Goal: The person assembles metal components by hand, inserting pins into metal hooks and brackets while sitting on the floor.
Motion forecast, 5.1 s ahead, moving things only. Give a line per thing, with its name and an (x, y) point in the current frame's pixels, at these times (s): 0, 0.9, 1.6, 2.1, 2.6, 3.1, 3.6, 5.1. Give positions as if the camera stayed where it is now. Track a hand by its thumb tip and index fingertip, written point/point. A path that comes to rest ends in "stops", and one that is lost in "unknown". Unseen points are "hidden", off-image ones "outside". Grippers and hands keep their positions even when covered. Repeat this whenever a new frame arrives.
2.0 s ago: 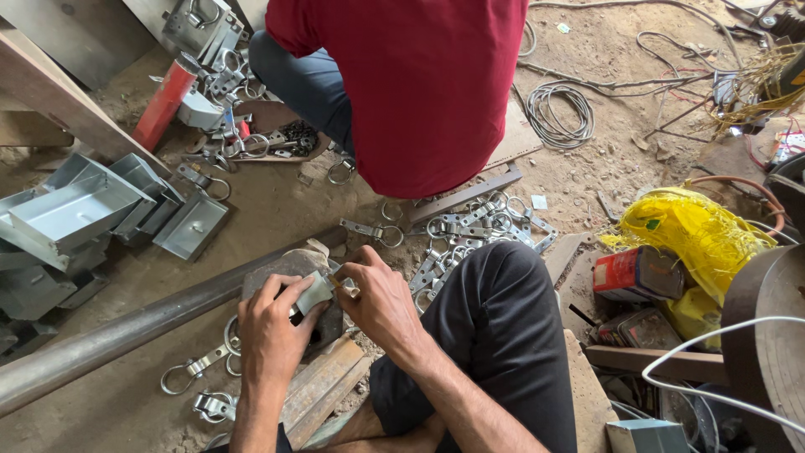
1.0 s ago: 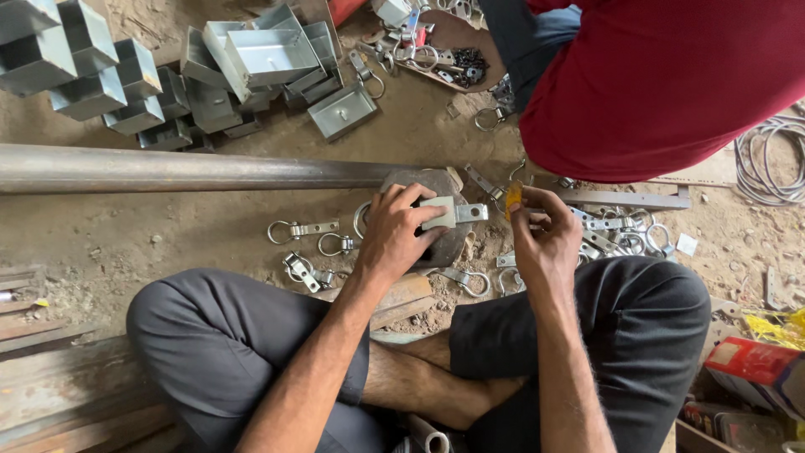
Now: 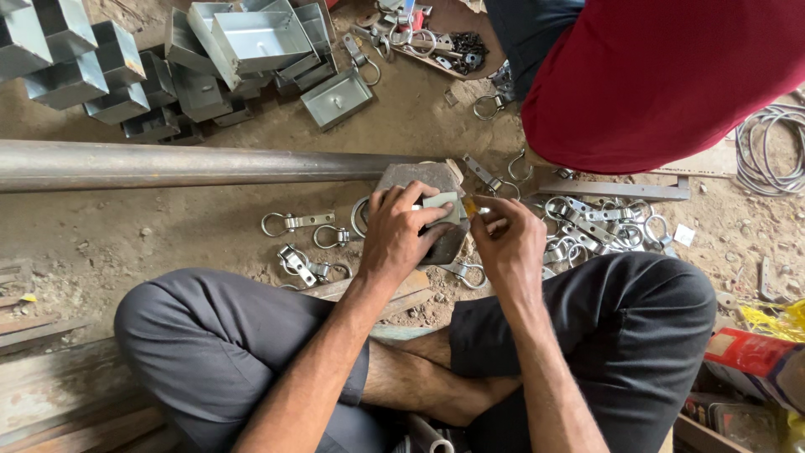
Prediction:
small yellow-handled cutter: (470, 208) (475, 212) (472, 208) (512, 197) (526, 194) (519, 192) (516, 193) (511, 197)
steel ring hook with flat strap: (460, 210) (378, 220) (375, 220) (479, 215) stops
right hand: (477, 216)/(478, 198) (472, 217)/(476, 201) (474, 212)/(480, 193) (521, 203)/(519, 198) (521, 199)/(524, 187) (516, 201)/(518, 189) (513, 202)/(515, 189) (511, 204)/(511, 193)

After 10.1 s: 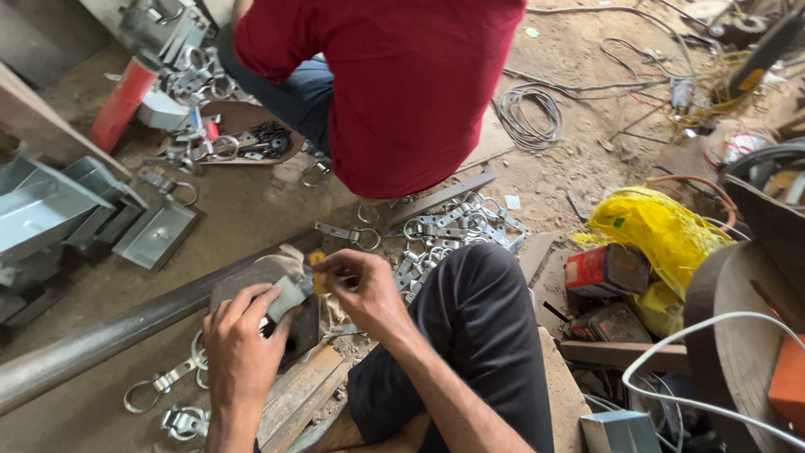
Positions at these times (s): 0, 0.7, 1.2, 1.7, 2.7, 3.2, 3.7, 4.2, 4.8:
small yellow-handled cutter: (318, 271) (339, 256) (331, 254) (330, 256) (301, 278) (299, 276) (294, 271) (287, 267) (333, 266)
small grey metal plate: (286, 298) (283, 291) (285, 292) (287, 292) (281, 284) (285, 282) (283, 280) (281, 281) (286, 287)
steel ring hook with flat strap: (306, 286) (311, 279) (307, 275) (309, 276) (211, 338) (218, 333) (219, 334) (218, 335) (305, 273)
left hand: (298, 313)/(280, 289) (300, 309)/(284, 287) (302, 310)/(286, 290) (301, 311)/(287, 292) (279, 300)/(284, 285) (282, 297)/(285, 287) (281, 297)/(284, 290) (281, 297)/(284, 295) (290, 295)/(283, 287)
right hand: (324, 277)/(318, 267) (345, 262)/(343, 260) (340, 263)/(337, 259) (334, 262)/(335, 256) (308, 287)/(304, 269) (304, 285)/(298, 268) (302, 280)/(297, 266) (293, 275)/(293, 259) (340, 260)/(336, 258)

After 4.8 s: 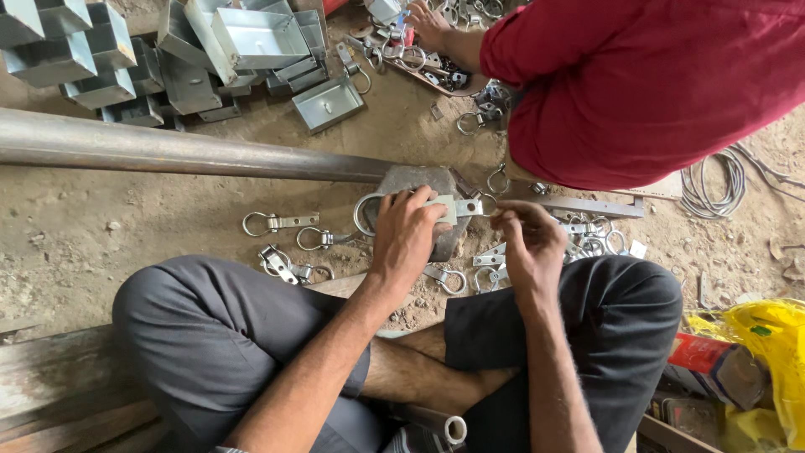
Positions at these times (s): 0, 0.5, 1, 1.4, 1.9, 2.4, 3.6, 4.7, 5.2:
small yellow-handled cutter: (497, 214) (488, 208) (482, 214) (479, 214) (482, 215) (485, 215) (470, 213) hidden hidden
steel ring hook with flat strap: (465, 208) (379, 216) (379, 218) (379, 218) (378, 219) (377, 220) (364, 223) (359, 219) (371, 224)
left hand: (442, 218)/(440, 208) (449, 234)/(451, 207) (448, 236)/(450, 207) (451, 237)/(451, 208) (452, 239)/(449, 210) (450, 238)/(448, 209) (429, 220)/(435, 208) (431, 218)/(436, 210) (427, 226)/(441, 216)
right hand: (509, 212)/(503, 209) (484, 220)/(493, 197) (480, 225)/(487, 203) (477, 226)/(488, 196) (480, 226)/(487, 198) (483, 226)/(489, 196) (473, 218)/(476, 212) (450, 224)/(455, 217) (458, 218)/(467, 220)

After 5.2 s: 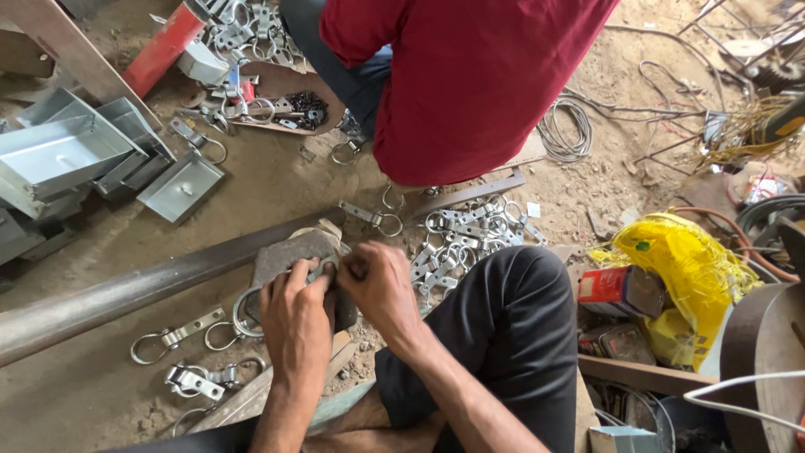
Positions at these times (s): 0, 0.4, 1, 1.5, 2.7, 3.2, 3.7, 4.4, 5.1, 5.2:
small yellow-handled cutter: hidden hidden hidden hidden (345, 267) (346, 265) (344, 268) (342, 266) (378, 246) (380, 245)
steel ring hook with flat strap: (250, 312) (250, 311) (253, 317) (242, 322) (246, 312) (248, 312) (248, 313) (250, 313) (332, 277) (332, 277)
left hand: (313, 286)/(325, 270) (317, 288)/(325, 273) (320, 289)/(326, 274) (313, 289)/(322, 276) (324, 294)/(326, 272) (318, 293)/(328, 272) (322, 294)/(326, 275) (320, 293)/(324, 275) (326, 276)/(300, 246) (303, 269)/(279, 241)
right hand: (341, 267)/(351, 265) (342, 267)/(354, 252) (344, 271)/(352, 262) (350, 269)/(351, 261) (349, 279)/(354, 272) (348, 272)/(353, 266) (353, 280)/(359, 277) (347, 270)/(351, 262) (394, 241)/(385, 233) (395, 242)/(389, 236)

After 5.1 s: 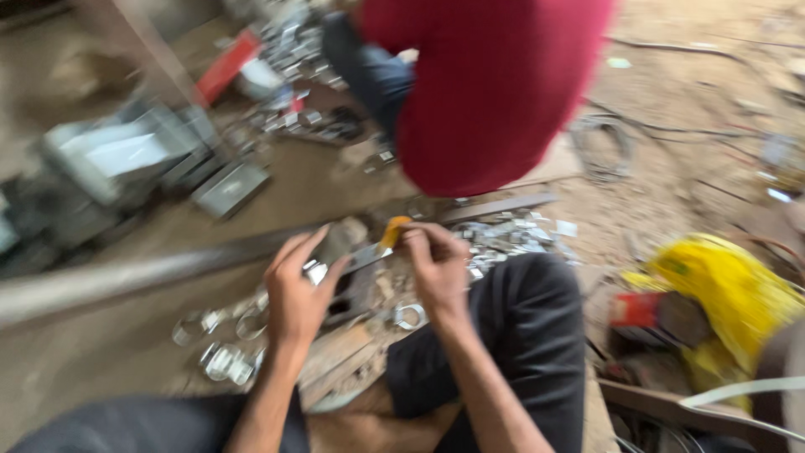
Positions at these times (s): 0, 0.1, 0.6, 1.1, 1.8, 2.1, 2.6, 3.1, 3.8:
small yellow-handled cutter: (392, 233) (394, 232) (403, 222) (401, 218) (400, 218) (387, 225) (373, 240) (381, 227) (384, 247)
small grey metal plate: (333, 244) (331, 244) (317, 242) (347, 256) (341, 257) (342, 255) (344, 253) (348, 251) (342, 265)
steel ring hook with flat strap: (356, 260) (356, 260) (356, 260) (366, 245) (363, 245) (363, 245) (358, 247) (362, 246) (363, 254)
left hand: (344, 258)/(322, 229) (322, 249)/(303, 223) (334, 254)/(298, 217) (355, 280)/(347, 251) (356, 277)/(343, 254) (355, 274)/(344, 254) (338, 265)/(338, 253) (343, 264)/(341, 262) (347, 279)/(340, 258)
right hand: (408, 228)/(400, 221) (408, 230)/(403, 224) (401, 225)/(410, 202) (399, 223)/(404, 200) (401, 224)/(403, 200) (391, 233)/(393, 217) (382, 250)/(380, 238) (384, 237)/(386, 223) (382, 255)/(393, 240)

